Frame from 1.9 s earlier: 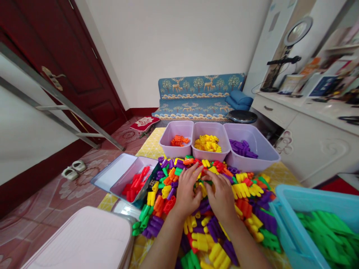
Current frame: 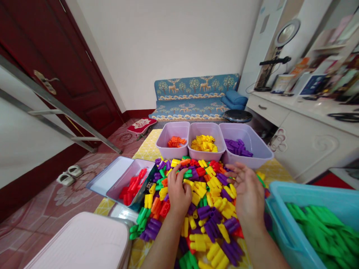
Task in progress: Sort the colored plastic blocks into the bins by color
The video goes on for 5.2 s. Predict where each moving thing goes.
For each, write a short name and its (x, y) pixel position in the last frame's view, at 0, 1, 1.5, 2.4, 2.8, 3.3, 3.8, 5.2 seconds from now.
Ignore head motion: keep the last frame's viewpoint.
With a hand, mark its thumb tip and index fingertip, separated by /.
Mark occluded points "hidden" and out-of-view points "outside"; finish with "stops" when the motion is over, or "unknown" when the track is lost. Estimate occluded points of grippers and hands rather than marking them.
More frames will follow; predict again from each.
left hand: (184, 184)/(189, 170) (192, 184)/(195, 178) (193, 184)/(197, 177) (190, 179)/(193, 178) (189, 179)/(192, 172) (192, 181)/(194, 176) (191, 183)/(197, 184) (189, 180)/(193, 174)
right hand: (249, 171)/(239, 165) (207, 185)/(203, 170) (204, 187)/(198, 177) (209, 192)/(203, 187) (222, 172)/(223, 164) (206, 184)/(200, 176) (206, 188)/(198, 180) (220, 174)/(221, 164)

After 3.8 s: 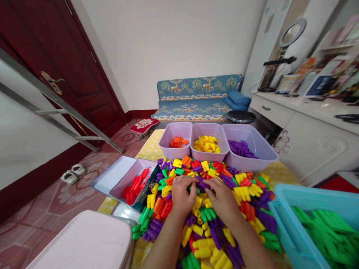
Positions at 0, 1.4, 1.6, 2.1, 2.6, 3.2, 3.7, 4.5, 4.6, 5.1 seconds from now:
red plastic block: (210, 181) (210, 181) (210, 181) (202, 179) (193, 175) (144, 165) (144, 170) stops
green plastic block: hidden hidden hidden hidden hidden (195, 187) (195, 188) (200, 188) (201, 188) (256, 168)
left hand: (194, 184)/(200, 185) (192, 181)/(196, 175) (194, 182)/(196, 175) (197, 187)/(198, 170) (193, 180)/(193, 171) (147, 167)/(153, 163) (203, 191)/(204, 182) (198, 188)/(203, 187) stops
right hand: (209, 189)/(201, 181) (224, 176)/(225, 165) (213, 180)/(215, 165) (207, 187)/(200, 175) (203, 190)/(202, 171) (203, 190)/(201, 175) (209, 185)/(204, 180) (203, 191)/(198, 179) (203, 190)/(199, 179) (253, 173)/(258, 167)

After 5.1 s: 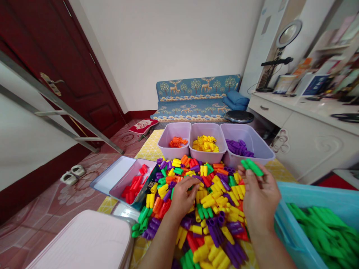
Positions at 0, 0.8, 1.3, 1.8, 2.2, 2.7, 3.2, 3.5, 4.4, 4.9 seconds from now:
left hand: (198, 186)/(202, 184) (196, 186)/(201, 185) (198, 188)/(198, 177) (197, 187)/(197, 179) (199, 189)/(198, 179) (200, 189)/(198, 182) (201, 190)/(199, 178) (201, 189)/(200, 184) stops
right hand: (249, 171)/(254, 165) (254, 173)/(247, 167) (213, 184)/(214, 174) (214, 188)/(209, 174) (214, 185)/(212, 172) (214, 185)/(212, 177) (207, 185)/(203, 179) (209, 183)/(205, 178) (215, 179)/(216, 168) (215, 177)/(215, 167)

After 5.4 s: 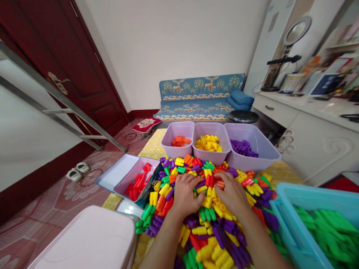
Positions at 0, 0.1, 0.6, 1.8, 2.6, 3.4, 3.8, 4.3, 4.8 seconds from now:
red plastic block: (210, 181) (210, 182) (206, 186) (203, 183) (149, 168) hidden hidden hidden hidden
yellow plastic block: hidden hidden hidden hidden (203, 185) (207, 184) (210, 184) hidden hidden
left hand: (205, 193)/(205, 181) (204, 193)/(205, 182) (200, 183)/(201, 177) (205, 187)/(204, 181) (149, 168)/(158, 168) (198, 185)/(203, 179) (197, 183)/(198, 173) (195, 182)/(199, 177) (197, 187)/(201, 178)
right hand: (218, 184)/(215, 177) (217, 185)/(214, 177) (210, 189)/(205, 176) (207, 185)/(207, 183) (213, 181)/(211, 177) (208, 189)/(205, 178) (210, 186)/(208, 178) (222, 179)/(220, 171) (207, 191)/(199, 187)

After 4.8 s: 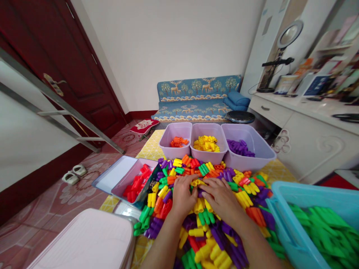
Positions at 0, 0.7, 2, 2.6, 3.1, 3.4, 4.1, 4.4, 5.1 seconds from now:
yellow plastic block: (200, 183) (211, 199) hidden hidden hidden hidden hidden hidden hidden
yellow plastic block: (194, 182) (195, 180) (201, 183) (202, 184) (208, 196) (212, 148) hidden hidden hidden
red plastic block: hidden (195, 164) (195, 164) (195, 164) (195, 164) (195, 164) (195, 164) (196, 167) (144, 166)
left hand: (195, 187)/(199, 178) (197, 183)/(196, 177) (196, 183)/(201, 180) (197, 183)/(201, 182) (196, 181)/(199, 180) (195, 181)/(199, 180) (194, 177)/(201, 167) (196, 178)/(202, 177) (160, 173)/(145, 168)
right hand: (205, 191)/(197, 187) (213, 203)/(206, 199) (203, 187)/(201, 183) (204, 186)/(202, 184) (212, 194)/(207, 189) (222, 174)/(224, 160) (206, 186)/(203, 181) stops

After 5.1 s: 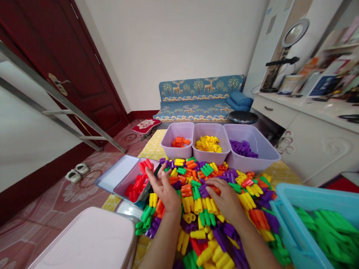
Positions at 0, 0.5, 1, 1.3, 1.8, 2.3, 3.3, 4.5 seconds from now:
green plastic block: (207, 170) (207, 170) (207, 170) (205, 174) (230, 169) (327, 209) hidden hidden
left hand: (162, 173)/(147, 167) (193, 176)/(188, 161) (197, 185)/(201, 181) (200, 186)/(201, 179) (200, 186)/(202, 181) (199, 184)/(201, 183) (198, 187)/(204, 176) (196, 182)/(199, 182)
right hand: (208, 187)/(205, 184) (208, 187)/(205, 184) (209, 178)/(212, 161) (207, 176)/(206, 162) (225, 173)/(228, 168) (320, 192)/(301, 172) (213, 185)/(206, 176) unknown

